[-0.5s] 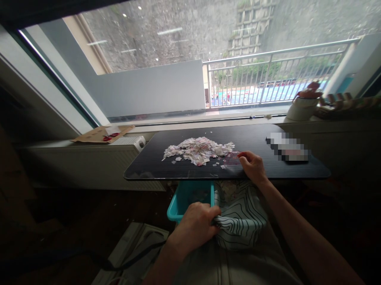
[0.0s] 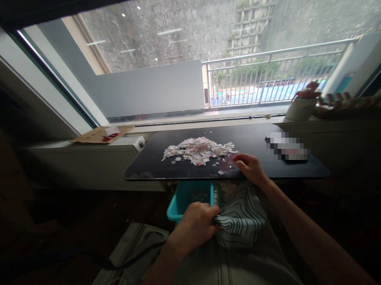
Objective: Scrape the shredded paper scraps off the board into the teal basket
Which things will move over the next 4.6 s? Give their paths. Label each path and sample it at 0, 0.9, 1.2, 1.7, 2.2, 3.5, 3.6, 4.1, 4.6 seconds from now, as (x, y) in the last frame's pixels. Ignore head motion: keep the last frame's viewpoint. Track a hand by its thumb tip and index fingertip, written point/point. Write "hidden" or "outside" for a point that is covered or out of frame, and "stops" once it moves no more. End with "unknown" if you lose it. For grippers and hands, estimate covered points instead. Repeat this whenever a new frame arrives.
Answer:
teal plastic basket: (192, 199) (192, 199) (192, 199) (198, 200) (218, 199) (218, 198) stops
striped cloth-lined container: (239, 215) (240, 215) (240, 217) (250, 220) (274, 225) (273, 223) (273, 222) (271, 221) (271, 224)
pink transparent protractor: (227, 164) (237, 164) (232, 165) (241, 160) (234, 159) (239, 174) (237, 168) (244, 160) (247, 163)
left hand: (215, 224)/(214, 223) (215, 224)/(216, 221) (215, 224)/(216, 222) (226, 228)/(223, 224) (247, 238)/(241, 229) (246, 235)/(240, 228) (246, 235)/(240, 228) (243, 234)/(238, 226) (238, 234)/(237, 228)
right hand: (238, 162)/(234, 162) (246, 163)/(242, 164) (242, 163)/(238, 163) (251, 161)/(247, 159) (244, 161)/(240, 160) (250, 176)/(245, 175) (247, 173)/(243, 171) (251, 161)/(248, 156) (294, 140)/(292, 136)

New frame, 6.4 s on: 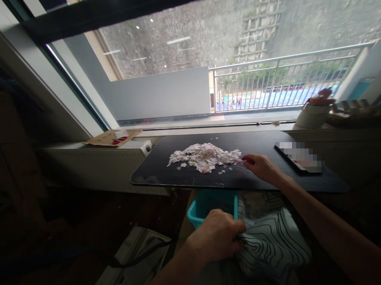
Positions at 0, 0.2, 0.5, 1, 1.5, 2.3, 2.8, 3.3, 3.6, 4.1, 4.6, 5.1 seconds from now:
teal plastic basket: (214, 207) (213, 207) (212, 207) (213, 207) (214, 207) (214, 207) (216, 208) (206, 206) (197, 208) (195, 213) stops
striped cloth-lined container: (271, 234) (270, 234) (270, 234) (271, 235) (272, 234) (273, 234) (276, 237) (261, 231) (248, 232) stops
pink transparent protractor: (236, 161) (233, 170) (227, 172) (223, 177) (231, 177) (227, 179) (232, 184) (229, 175) (243, 161) (238, 157) (236, 158) (234, 160)
left hand: (241, 249)/(238, 237) (240, 249)/(237, 237) (240, 248)/(237, 235) (241, 246)/(238, 236) (241, 245)/(239, 235) (242, 245)/(238, 235) (244, 245)/(240, 235) (231, 242)/(230, 232) (220, 241)/(221, 237) (218, 248)/(221, 245) stops
right hand: (245, 164)/(242, 164) (237, 169)/(234, 169) (232, 172)/(228, 172) (228, 175)/(223, 176) (238, 176)/(233, 177) (233, 178)/(228, 178) (241, 182)/(235, 182) (236, 174)/(231, 173) (251, 161)/(248, 156) (246, 159)/(243, 157) (245, 161)/(242, 158) (241, 163)/(239, 160)

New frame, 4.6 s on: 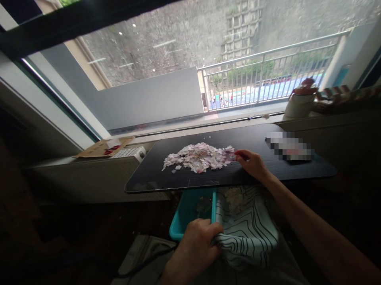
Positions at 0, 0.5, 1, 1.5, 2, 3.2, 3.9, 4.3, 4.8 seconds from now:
teal plastic basket: (194, 213) (194, 213) (200, 209) (201, 208) (202, 209) (198, 211) stops
striped cloth-lined container: (245, 227) (245, 227) (252, 225) (253, 224) (254, 224) (251, 225) stops
pink transparent protractor: (229, 154) (227, 157) (229, 159) (224, 162) (234, 157) (226, 162) (231, 160) (247, 168) (243, 164)
left hand: (219, 245)/(221, 244) (219, 245)/(222, 244) (226, 237)/(226, 233) (226, 237)/(227, 233) (227, 238)/(227, 233) (225, 242)/(224, 237) (224, 241)/(225, 236) (221, 239)/(223, 237) (222, 239)/(223, 237)
right hand: (237, 156)/(235, 154) (234, 159)/(232, 157) (235, 158)/(234, 157) (233, 161)/(231, 160) (241, 156)/(239, 156) (232, 162)/(230, 160) (238, 158)/(236, 160) (254, 165)/(252, 166) (250, 163)/(248, 163)

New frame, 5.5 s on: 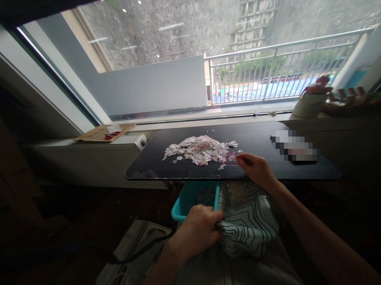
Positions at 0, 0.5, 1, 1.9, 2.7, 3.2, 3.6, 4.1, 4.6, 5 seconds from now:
teal plastic basket: (196, 201) (197, 200) (197, 200) (208, 199) (213, 198) (213, 198) (204, 200) (196, 201) stops
striped cloth-lined container: (248, 219) (247, 218) (248, 219) (261, 220) (268, 220) (268, 220) (257, 219) (246, 220) stops
pink transparent protractor: (231, 158) (259, 164) (246, 163) (245, 166) (233, 167) (233, 166) (246, 151) (246, 152) stops
left hand: (219, 229)/(219, 228) (220, 229)/(223, 226) (220, 229)/(221, 226) (233, 229)/(232, 222) (241, 230)/(238, 221) (240, 230)/(237, 221) (229, 228)/(228, 223) (219, 229)/(220, 227) stops
right hand: (239, 160)/(236, 158) (268, 166)/(266, 164) (251, 166)/(249, 164) (256, 170)/(253, 168) (242, 169)/(239, 168) (241, 170)/(239, 168) (253, 154)/(251, 152) (254, 153)/(251, 152) (256, 153)/(254, 152) (254, 156)/(252, 155)

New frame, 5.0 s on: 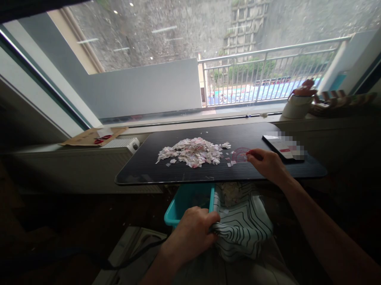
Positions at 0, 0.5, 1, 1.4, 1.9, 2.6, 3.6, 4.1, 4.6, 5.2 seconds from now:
pink transparent protractor: (240, 156) (240, 157) (235, 156) (233, 158) (229, 159) (242, 157) (239, 158) (232, 161) (243, 154) (243, 166)
right hand: (247, 157)/(245, 156) (247, 159)/(245, 158) (243, 157)/(242, 156) (240, 159)/(238, 159) (237, 160)/(235, 159) (250, 157)/(248, 156) (248, 158)/(246, 158) (241, 161)/(239, 162) (251, 156)/(249, 157) (252, 167)/(250, 168)

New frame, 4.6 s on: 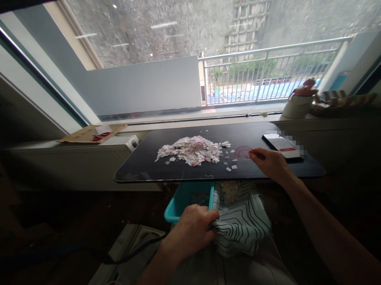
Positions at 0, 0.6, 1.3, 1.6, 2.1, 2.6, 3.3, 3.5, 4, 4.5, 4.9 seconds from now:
teal plastic basket: (190, 201) (191, 201) (192, 200) (192, 201) (200, 201) (221, 202) stops
striped cloth-lined container: (240, 219) (241, 218) (244, 217) (244, 218) (254, 221) (282, 228) stops
pink transparent protractor: (243, 153) (244, 164) (247, 169) (247, 170) (245, 160) (235, 157) (244, 147) (241, 150) (240, 149) (229, 151) (234, 151)
left hand: (214, 229)/(215, 228) (214, 229)/(215, 228) (217, 228)/(218, 226) (217, 228)/(218, 226) (229, 232)/(227, 226) (250, 245)/(244, 234) stops
right hand: (251, 155)/(249, 156) (253, 166)/(250, 166) (254, 169)/(252, 170) (254, 169)/(252, 170) (254, 163)/(251, 161) (243, 159)/(240, 158) (250, 150)/(249, 149) (249, 152)/(246, 152) (248, 152)/(246, 151) (237, 153)/(235, 153) (241, 152)/(239, 152)

